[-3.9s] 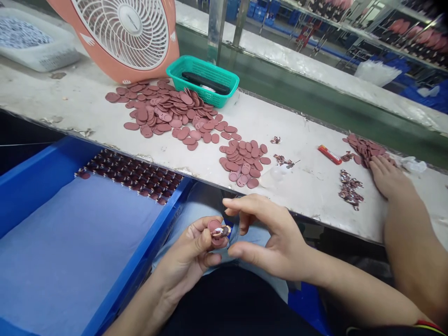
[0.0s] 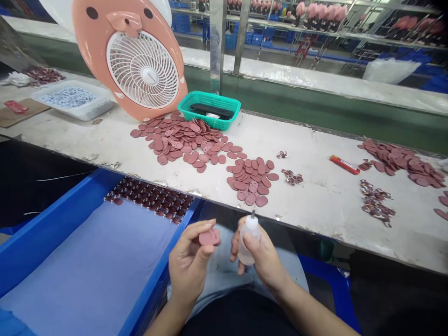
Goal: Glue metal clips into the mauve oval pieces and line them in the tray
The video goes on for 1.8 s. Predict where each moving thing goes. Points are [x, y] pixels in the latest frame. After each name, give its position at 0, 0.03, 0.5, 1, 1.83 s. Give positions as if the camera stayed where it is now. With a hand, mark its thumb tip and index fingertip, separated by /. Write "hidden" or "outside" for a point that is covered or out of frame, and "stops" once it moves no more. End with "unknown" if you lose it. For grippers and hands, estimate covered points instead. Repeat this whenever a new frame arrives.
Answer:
mauve oval piece: [209, 238] [207, 234] [211, 237] [220, 245] [221, 244]
translucent glue bottle: [249, 242] [249, 244] [302, 247] [294, 263] [295, 263]
left hand: [212, 244]/[210, 228] [207, 239]/[207, 226] [203, 235]/[213, 220] [218, 246]/[222, 230] [217, 247]/[223, 230]
right hand: [238, 237]/[238, 232] [240, 239]/[240, 232] [287, 255]/[285, 223] [295, 272]/[277, 242] [287, 275]/[273, 240]

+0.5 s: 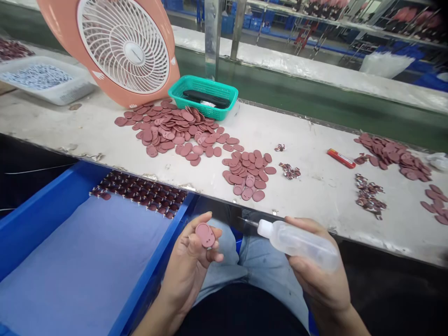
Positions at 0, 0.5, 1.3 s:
mauve oval piece: [205, 235] [215, 244] [215, 244]
translucent glue bottle: [301, 245] [294, 264] [295, 264]
left hand: [195, 234]/[207, 217] [212, 246]/[217, 228] [212, 247]/[218, 228]
right hand: [285, 253]/[283, 220] [296, 274]/[275, 240] [287, 276]/[271, 238]

